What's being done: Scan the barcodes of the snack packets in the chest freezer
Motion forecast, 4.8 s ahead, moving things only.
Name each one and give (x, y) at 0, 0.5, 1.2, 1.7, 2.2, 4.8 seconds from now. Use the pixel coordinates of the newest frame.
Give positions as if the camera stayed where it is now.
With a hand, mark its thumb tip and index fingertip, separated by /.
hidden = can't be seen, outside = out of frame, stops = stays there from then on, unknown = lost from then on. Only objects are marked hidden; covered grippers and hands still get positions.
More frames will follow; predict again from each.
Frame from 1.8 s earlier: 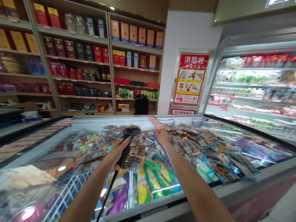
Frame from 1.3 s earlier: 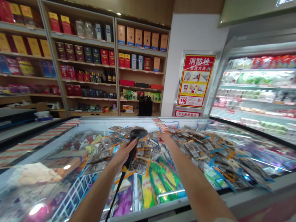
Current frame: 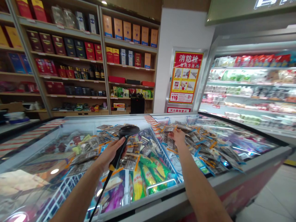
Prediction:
black barcode scanner: (126, 136) (119, 135) (101, 153) (115, 152) (117, 154) (113, 160)
silver snack packet: hidden hidden (134, 146) (150, 142) stops
left hand: (125, 139)/(127, 147) (120, 137)/(120, 145) (99, 157)/(105, 164) (113, 157)/(116, 168) (115, 159)/(118, 168) (113, 165)/(114, 175)

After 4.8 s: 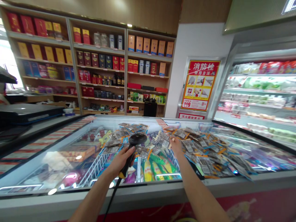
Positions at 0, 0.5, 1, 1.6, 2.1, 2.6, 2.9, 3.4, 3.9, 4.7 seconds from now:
black barcode scanner: (135, 144) (140, 145) (139, 144) (131, 146) (128, 150) (137, 145) (139, 143) (142, 143) (126, 142) (121, 145)
silver snack packet: (162, 139) (162, 140) (173, 135) (175, 134) hidden hidden hidden hidden hidden hidden
orange-edged snack packet: (144, 153) (144, 153) (144, 153) (144, 153) (148, 152) (161, 139) (162, 139) (163, 139) (168, 136) hidden
left hand: (136, 147)/(135, 155) (141, 149)/(138, 155) (140, 147)/(138, 155) (131, 150)/(130, 157) (128, 153)/(127, 161) (138, 148)/(137, 156) (140, 146)/(139, 154) (143, 147)/(141, 153) (128, 143)/(127, 152) (122, 149)/(122, 156)
right hand: (170, 139)/(169, 138) (170, 138)/(169, 136) (179, 136)/(179, 135) (174, 139)/(175, 136) (149, 149)/(152, 146) (167, 140)/(167, 139) (168, 140)/(168, 139) (168, 138)/(168, 136) (174, 135)/(175, 132) (140, 152)/(145, 150)

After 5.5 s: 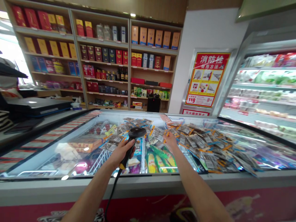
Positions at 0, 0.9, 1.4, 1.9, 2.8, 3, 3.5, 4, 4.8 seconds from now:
black barcode scanner: (135, 137) (143, 138) (137, 132) (126, 130) (139, 135) (142, 134) (146, 134) (137, 131) (130, 130)
orange-edged snack packet: (158, 134) (163, 131) (174, 132) hidden hidden hidden hidden hidden hidden
blue-edged snack packet: hidden hidden hidden (137, 138) (161, 130) (162, 130) (163, 128) hidden hidden
left hand: (135, 140)/(134, 147) (142, 141)/(141, 147) (139, 134)/(139, 142) (128, 131)/(130, 139) (139, 138)/(138, 145) (143, 138)/(141, 145) (146, 138)/(144, 144) (137, 133)/(138, 140) (129, 131)/(130, 138)
right hand: (163, 135)/(164, 134) (170, 133)/(169, 132) (182, 132)/(181, 130) (135, 143)/(138, 138) (163, 134)/(165, 129) (164, 133)/(166, 128) (165, 132)/(167, 126) unknown

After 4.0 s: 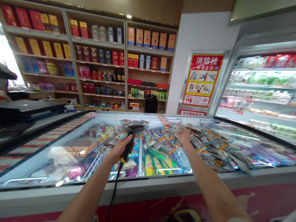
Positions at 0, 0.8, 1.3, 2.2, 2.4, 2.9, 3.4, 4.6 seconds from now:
black barcode scanner: (133, 133) (125, 133) (132, 129) (135, 132) (130, 129) (120, 133) (117, 138) (132, 140)
blue-edged snack packet: hidden (141, 136) (148, 133) (158, 127) (168, 127) hidden hidden hidden
orange-edged snack packet: hidden hidden hidden hidden hidden (134, 135) hidden (151, 135)
left hand: (133, 135)/(133, 142) (124, 134)/(126, 141) (132, 131)/(134, 138) (133, 135)/(134, 141) (129, 132)/(130, 138) (120, 135)/(121, 142) (116, 140)/(117, 148) (131, 143)/(129, 148)

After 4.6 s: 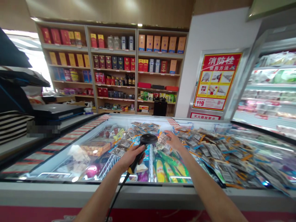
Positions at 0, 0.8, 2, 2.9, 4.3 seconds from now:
black barcode scanner: (146, 143) (143, 138) (119, 139) (143, 137) (136, 141)
orange-edged snack packet: (163, 139) (183, 133) hidden hidden hidden
silver snack packet: hidden hidden (141, 136) (177, 131) hidden
left hand: (145, 146)/(143, 151) (143, 140)/(144, 149) (119, 143)/(120, 150) (142, 139)/(143, 147) (136, 144)/(135, 152)
right hand: (168, 142)/(164, 132) (191, 136)/(190, 128) (143, 142)/(143, 131) (179, 135)/(182, 127) (156, 140)/(159, 129)

